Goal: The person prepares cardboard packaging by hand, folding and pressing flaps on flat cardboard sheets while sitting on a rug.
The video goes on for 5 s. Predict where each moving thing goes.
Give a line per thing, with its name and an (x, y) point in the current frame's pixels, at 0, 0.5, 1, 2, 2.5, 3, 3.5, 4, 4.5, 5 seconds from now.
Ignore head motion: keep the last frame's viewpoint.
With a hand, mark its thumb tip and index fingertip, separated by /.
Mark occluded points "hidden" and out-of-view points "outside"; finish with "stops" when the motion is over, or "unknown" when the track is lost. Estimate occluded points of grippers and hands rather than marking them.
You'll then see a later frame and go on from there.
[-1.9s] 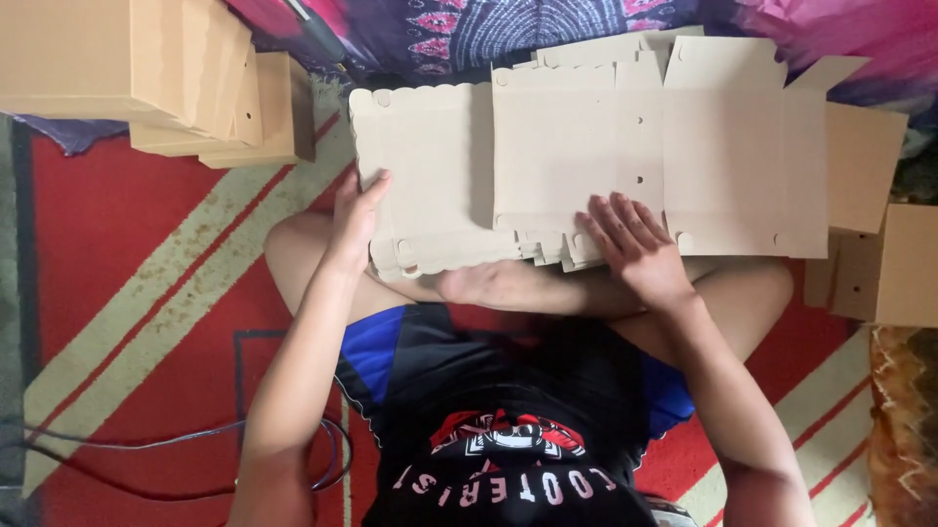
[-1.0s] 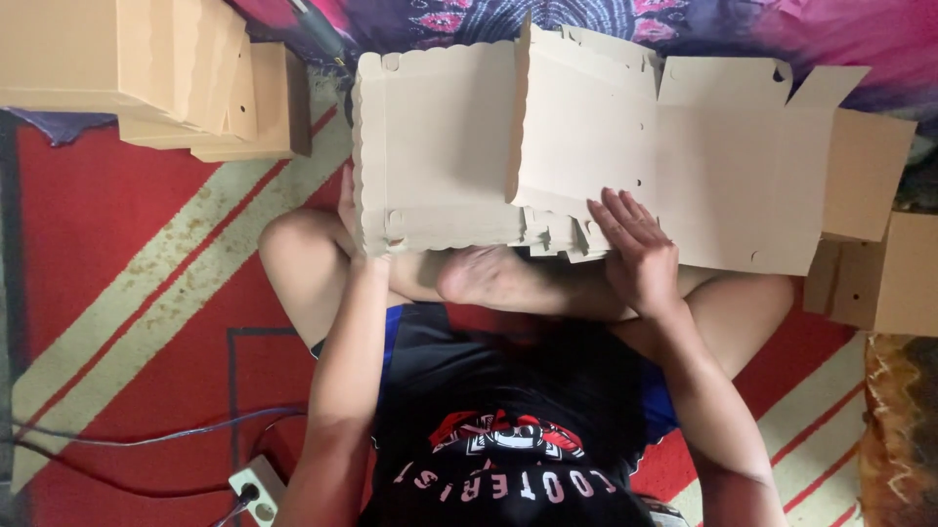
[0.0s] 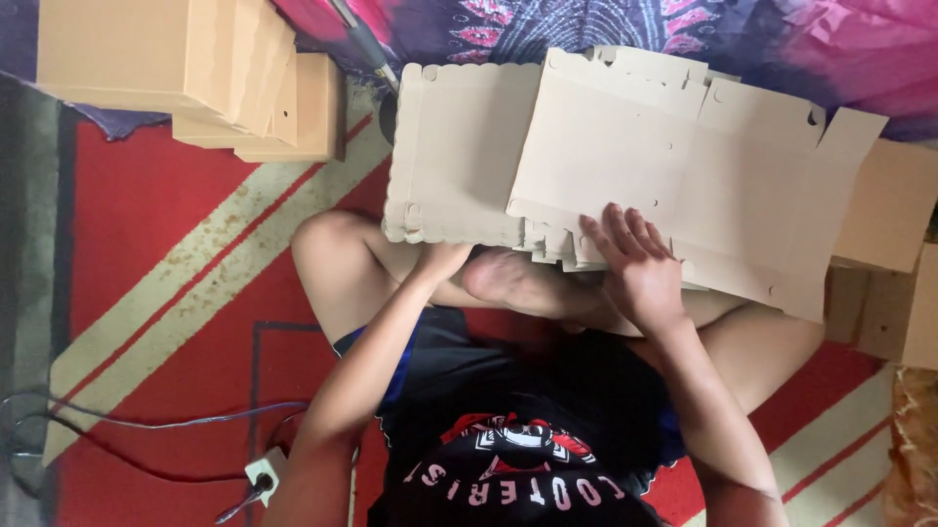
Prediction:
die-cut cardboard box sheet: (686, 176) (686, 174) (627, 175) (560, 164) (563, 168) (563, 173) (599, 180) (668, 202) (673, 198) (680, 187)
stack of flat cardboard sheets: (487, 158) (476, 128) stops
left hand: (485, 226)/(482, 206) (491, 208)/(479, 189) (465, 182)/(454, 180) (416, 199)/(407, 168) (426, 202)/(417, 178) (431, 217)/(422, 199) (446, 210)/(434, 177) (505, 189)/(503, 161) (526, 211)/(525, 181) (512, 212)/(521, 189)
right hand: (618, 261)/(583, 220) (615, 260)/(580, 223) (594, 281)/(615, 212) (515, 177)/(522, 129) (524, 211)/(526, 163) (701, 196)/(753, 154) (746, 195)/(784, 163) (833, 238)/(864, 198) (637, 215)/(638, 167) (523, 158)/(525, 122)

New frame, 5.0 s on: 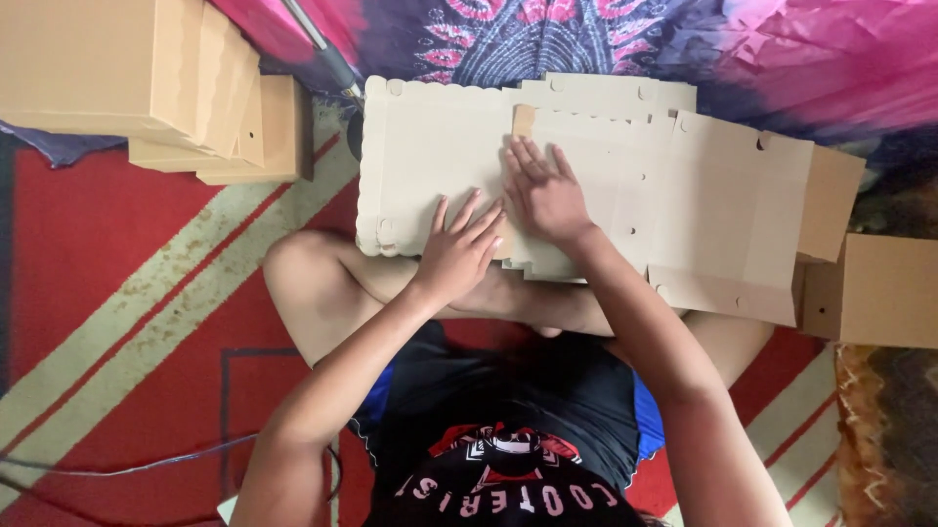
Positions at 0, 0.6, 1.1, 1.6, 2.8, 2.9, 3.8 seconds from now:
left hand: (499, 239)/(506, 216) (519, 258)/(503, 215) (507, 257)/(507, 229) (505, 252)/(506, 231) (511, 254)/(505, 227) stops
right hand: (504, 185)/(504, 151) (503, 191)/(502, 148) (504, 152)/(511, 108) (496, 181)/(507, 131) (494, 142)/(516, 96) (491, 164)/(509, 113) (489, 154)/(508, 104)

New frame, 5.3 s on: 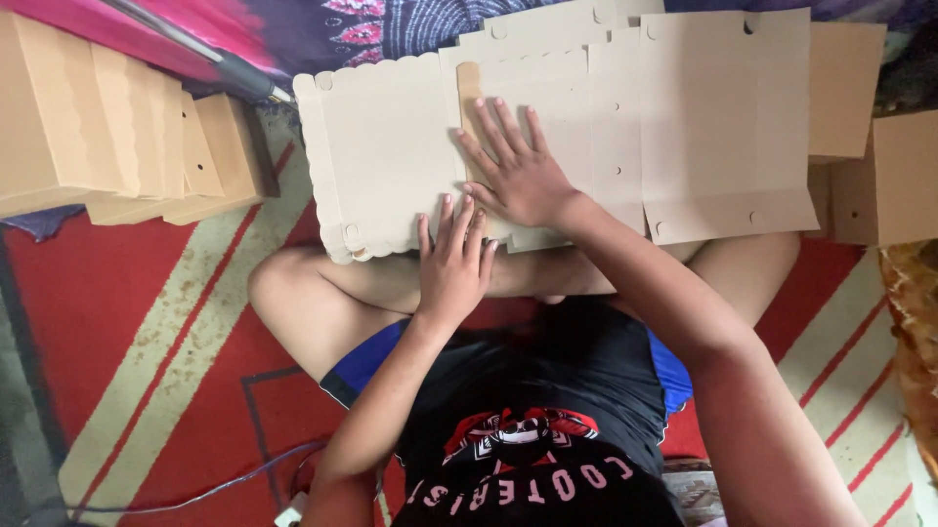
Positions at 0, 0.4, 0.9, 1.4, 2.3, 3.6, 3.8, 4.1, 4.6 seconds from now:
die-cut cardboard box sheet: (638, 135) (637, 129) (650, 146) (665, 156) (628, 151) (626, 152) (626, 149) (625, 145) (628, 153)
left hand: (493, 242)/(482, 214) (493, 242)/(484, 212) (494, 252)/(489, 221) (507, 242)/(488, 210) (422, 212)/(439, 187) (456, 221)/(451, 198) (455, 219)/(449, 202) (456, 209)/(445, 206) (463, 227)/(436, 200)
right hand: (460, 190)/(454, 128) (458, 134)/(464, 73) (480, 187)/(470, 135) (537, 258)/(523, 211) (562, 211)/(557, 206) (543, 217)/(539, 214) (535, 223)/(526, 220) (527, 229)/(515, 222) (487, 247)/(479, 241)

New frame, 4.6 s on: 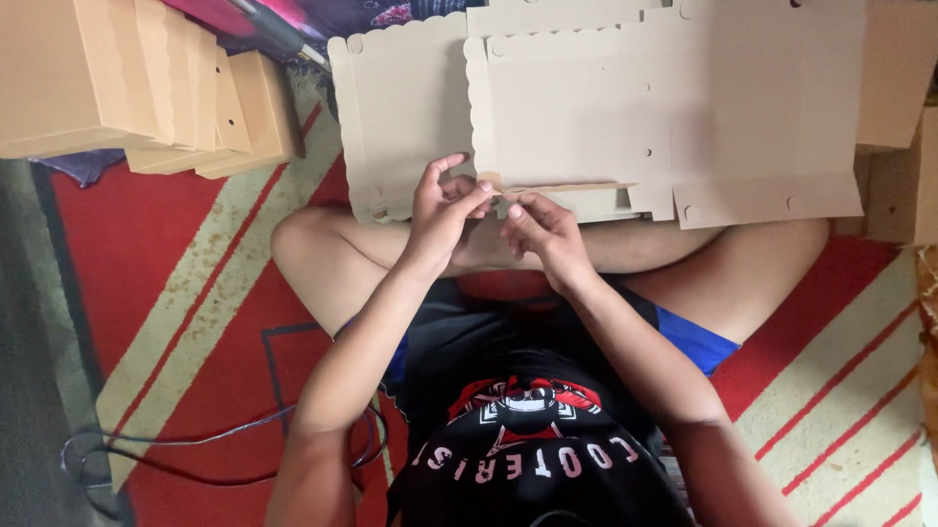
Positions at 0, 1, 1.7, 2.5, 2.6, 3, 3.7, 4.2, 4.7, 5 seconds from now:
die-cut cardboard box sheet: (667, 117) (674, 120) (653, 115) (655, 118) (649, 120) (622, 123) stops
left hand: (490, 186)/(464, 158) (521, 187)/(516, 201) (506, 201)/(501, 214) (526, 218)/(518, 228) (519, 217)/(510, 229) (500, 231)/(492, 241) (504, 230)/(498, 240) (509, 229)/(502, 238) (503, 236)/(496, 246) (502, 237)/(496, 245)
right hand: (512, 208)/(504, 203) (525, 191)/(526, 224) (637, 169)/(613, 203) (543, 214)/(538, 238) (565, 204)/(561, 230) (598, 190)/(591, 203) (589, 187)/(584, 208) (520, 216)/(523, 234) (586, 198)/(572, 209) (528, 219)/(531, 237)

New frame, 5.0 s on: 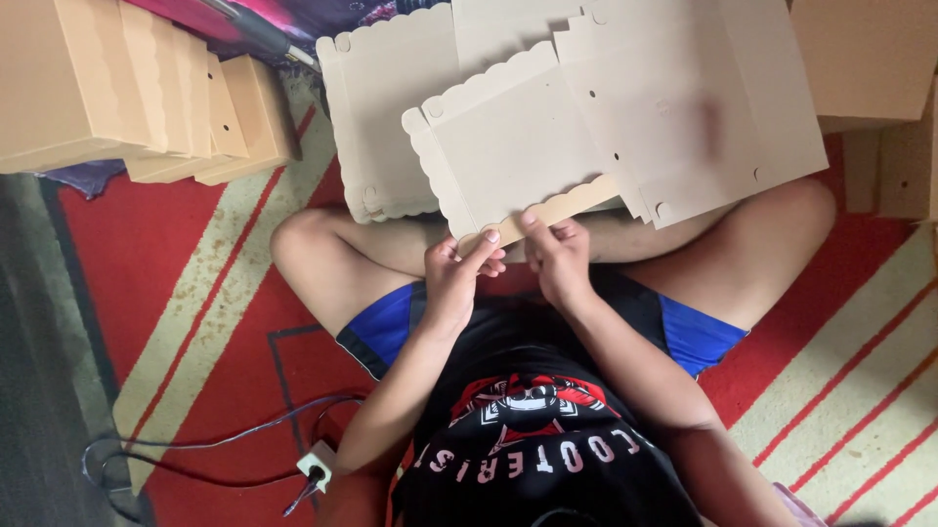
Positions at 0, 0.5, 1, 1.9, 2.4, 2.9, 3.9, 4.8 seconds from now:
die-cut cardboard box sheet: (619, 120) (619, 125) (618, 126) (595, 122) (585, 132) (580, 132) (573, 136) (572, 136)
left hand: (499, 235)/(494, 242) (493, 241)/(488, 249) (491, 243)/(487, 251) (457, 229)/(456, 243) (443, 236)/(441, 250) (462, 225)/(462, 237) (551, 207)/(552, 225) (547, 208)/(543, 223)
right hand: (526, 215)/(530, 233) (589, 189)/(582, 212) (584, 191)/(579, 206) (588, 216)/(590, 218) (586, 192)/(585, 197) (576, 193)/(575, 199) (585, 191)/(560, 223) (569, 192)/(548, 235)

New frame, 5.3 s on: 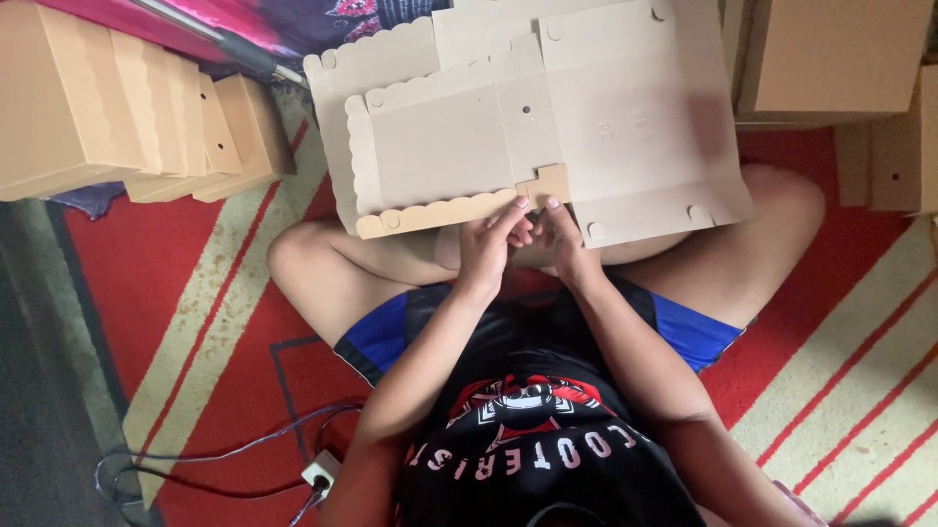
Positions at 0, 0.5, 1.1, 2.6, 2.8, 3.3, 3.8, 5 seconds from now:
die-cut cardboard box sheet: (550, 135) (499, 144) (497, 155) (470, 157) (464, 159) (447, 144) stops
left hand: (525, 200)/(528, 219) (455, 211)/(461, 228) (526, 218)/(522, 221) (481, 217)/(482, 236) (466, 210)/(469, 233) (435, 209)/(437, 221) (447, 211)/(446, 225) (459, 208)/(463, 226)
right hand: (549, 195)/(531, 230) (547, 213)/(561, 200) (530, 209)/(536, 213) (579, 181)/(578, 200) (544, 200)/(663, 155) (588, 186)/(588, 169) (587, 177)/(624, 153) (579, 180)/(614, 145)

